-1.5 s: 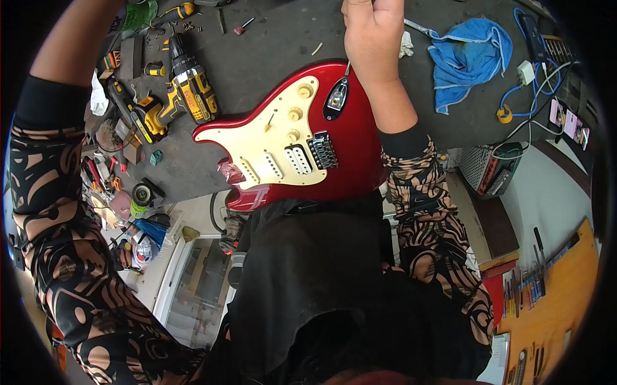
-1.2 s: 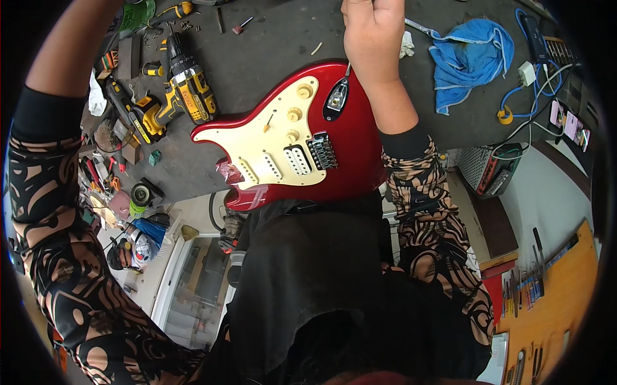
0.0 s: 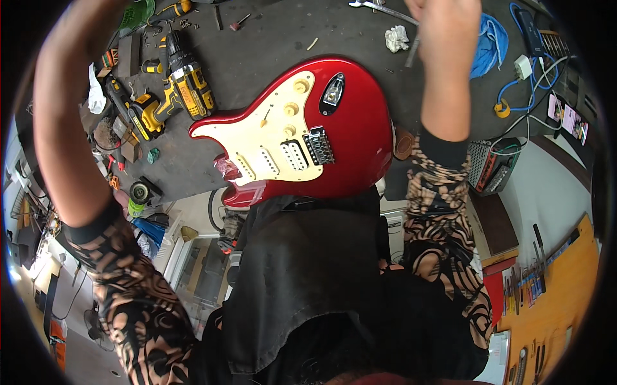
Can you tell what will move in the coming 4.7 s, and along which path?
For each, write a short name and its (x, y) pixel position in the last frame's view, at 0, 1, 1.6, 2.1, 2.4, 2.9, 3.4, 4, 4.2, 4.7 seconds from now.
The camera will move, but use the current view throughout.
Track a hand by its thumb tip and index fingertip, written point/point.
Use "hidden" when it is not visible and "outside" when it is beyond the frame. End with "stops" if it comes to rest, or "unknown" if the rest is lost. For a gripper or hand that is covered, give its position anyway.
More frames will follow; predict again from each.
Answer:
slim black and yellow screwdriver: hidden hidden (292, 125) (286, 124) (281, 112) (257, 143) (213, 133) (165, 59) stops
right hand: outside (301, 179)/(288, 164) (340, 103)/(346, 97) (335, 103)/(345, 98) (340, 102)/(344, 99) (345, 115)/(343, 109) (387, 137)/(386, 145) (402, 37)/(399, 32) (406, 31)/(402, 26) (412, 34)/(407, 28)

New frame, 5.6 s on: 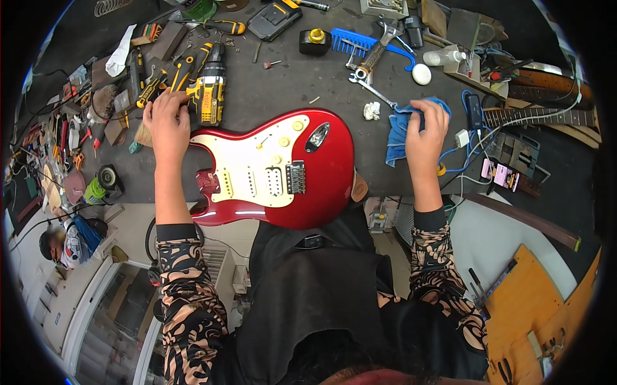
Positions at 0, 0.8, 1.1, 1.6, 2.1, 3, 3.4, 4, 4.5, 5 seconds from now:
blue cloth: (409, 125) (477, 154) (460, 129) (443, 125) stops
wide yellow-handled paintbrush: (148, 127) (148, 127) (148, 127) (167, 114) (154, 177) (135, 159) stops
slim black and yellow screwdriver: (200, 63) (200, 63) (200, 63) (200, 63) (200, 63) (197, 65) (260, 55) (385, 127) (373, 118) (384, 113)
left hand: (182, 107)/(184, 98) (180, 133)/(179, 122) (196, 138)/(198, 130) (181, 123)/(142, 103) (147, 190)/(145, 184) (152, 169)/(143, 161) (156, 165)/(148, 156) (157, 146)/(154, 133) (140, 137)/(140, 129) (132, 160)/(134, 155)
right hand: (417, 114)/(415, 105) (523, 145)/(527, 136) (490, 131)/(487, 120) (391, 132)/(386, 122) (217, 98)/(211, 85) (204, 61)/(200, 50) (265, 31)/(270, 19) (374, 115)/(384, 100) (375, 126)/(372, 94) (383, 135)/(374, 108)

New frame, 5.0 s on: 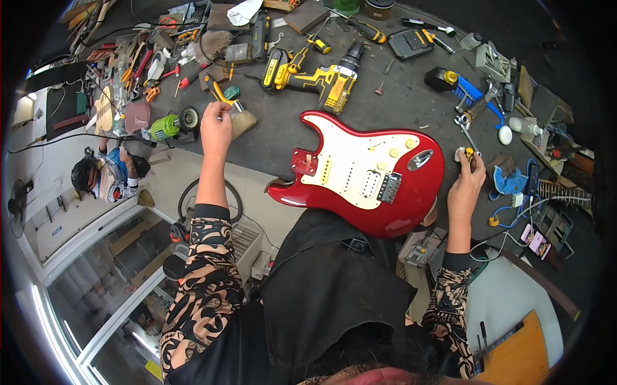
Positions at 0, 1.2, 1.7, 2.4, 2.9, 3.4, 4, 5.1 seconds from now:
adjustable wrench: (478, 106) (478, 106) (478, 106) (473, 122) (409, 166) (407, 168) (405, 154) (412, 146)
slim black and yellow screwdriver: (469, 157) (473, 176) stops
left hand: (225, 112)/(228, 108) (308, 160)/(309, 155) (325, 153)/(326, 149) (434, 155)/(431, 143) (392, 184)/(398, 163) (387, 184)/(398, 164) (387, 164)/(392, 153) (389, 147)/(408, 141)
right hand: (463, 175)/(464, 151) (438, 198)/(442, 194) (439, 194)/(442, 195) (461, 122)/(460, 131) (421, 182)/(438, 164) (418, 179)/(439, 161) (419, 178)/(443, 165) (426, 179)/(449, 170)

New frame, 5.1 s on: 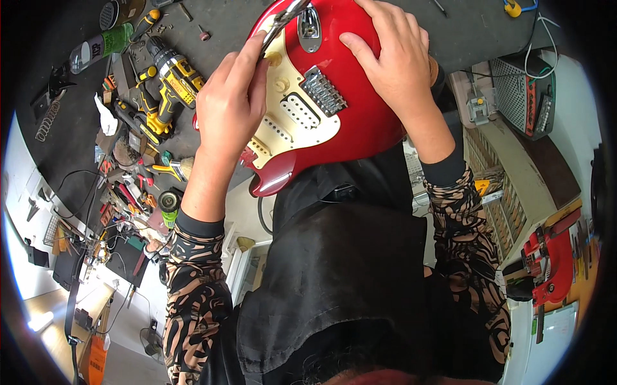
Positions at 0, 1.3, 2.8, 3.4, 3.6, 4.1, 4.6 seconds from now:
adjustable wrench: (270, 35) (284, 76) (273, 32) (264, 67) (239, 94) (220, 111) (176, 19)
left hand: (263, 63)/(263, 35) (274, 103)/(273, 80) (263, 59)/(262, 31) (258, 101)/(250, 78) (247, 128)/(234, 111) (232, 136)/(223, 121) (184, 40)/(176, 23)
right hand: (353, 37)/outside (353, 35)/outside (352, 37)/outside (344, 35)/(339, 5) (309, 43)/(296, 35) (312, 15)/(309, 5) outside

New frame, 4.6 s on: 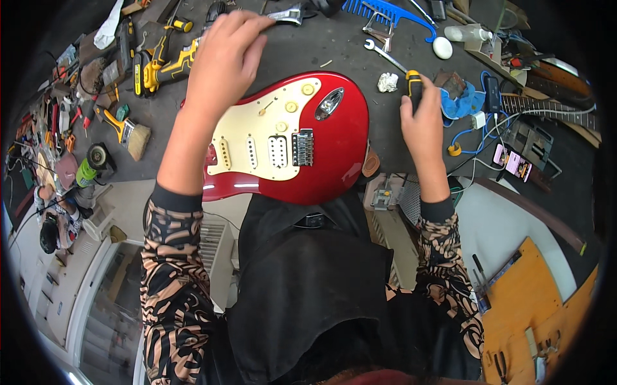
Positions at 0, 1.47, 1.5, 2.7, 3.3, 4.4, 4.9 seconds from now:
adjustable wrench: (270, 18) (252, 22) (252, 22) (252, 22) (258, 25) hidden hidden
slim black and yellow screwdriver: (415, 93) (436, 73) (437, 73) (415, 76) stops
large black and yellow screwdriver: (161, 48) (161, 48) (161, 48) (136, 54) (414, 67) (384, 37) (387, 42)
left hand: (259, 41)/(270, 24) (195, 101)/(198, 94) (180, 103)/(183, 96) (146, 66)/(153, 41) (226, 27)/(229, 13) outside outside
right hand: (406, 98)/(423, 77) (417, 63)/(438, 61) (420, 71)/(441, 66) (304, 101)/(305, 68) (418, 59)/(405, 49) (389, 38)/(381, 33) (383, 36)/(377, 34)

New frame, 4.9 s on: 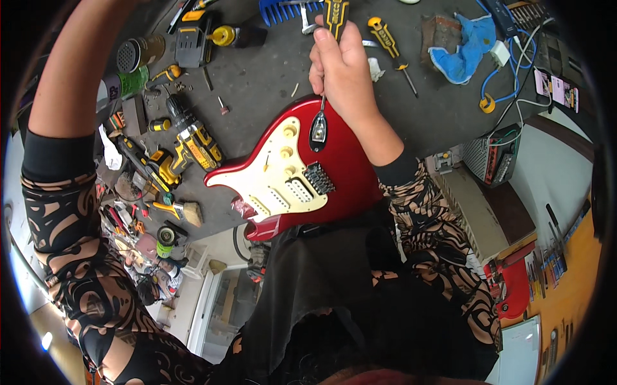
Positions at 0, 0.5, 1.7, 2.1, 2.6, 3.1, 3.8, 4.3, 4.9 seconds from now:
chrome jack plate: (318, 132) (318, 132) (318, 132) (318, 132) (334, 154) (331, 153) (336, 152) (327, 165) (310, 165)
adjustable wrench: hidden hidden hidden (168, 117) (164, 134) stops
large black and yellow screwdriver: (335, 27) (333, 35) hidden hidden hidden (389, 44) stops
left hand: outside outside (140, 24)/(136, 15) (172, 132)/(159, 125) (325, 164)/(316, 154) (314, 163)/(310, 170) (320, 165)/(317, 165) (311, 170)/(310, 161) (302, 174)/(303, 158)
right hand: (320, 31)/(317, 27) (322, 32)/(322, 35) (367, 8)/(371, 1) (369, 43)/(367, 21) (343, 118)/(343, 104) (355, 148)/(356, 140) (358, 145)/(356, 140) (344, 168)/(348, 164) (324, 95)/(329, 90)

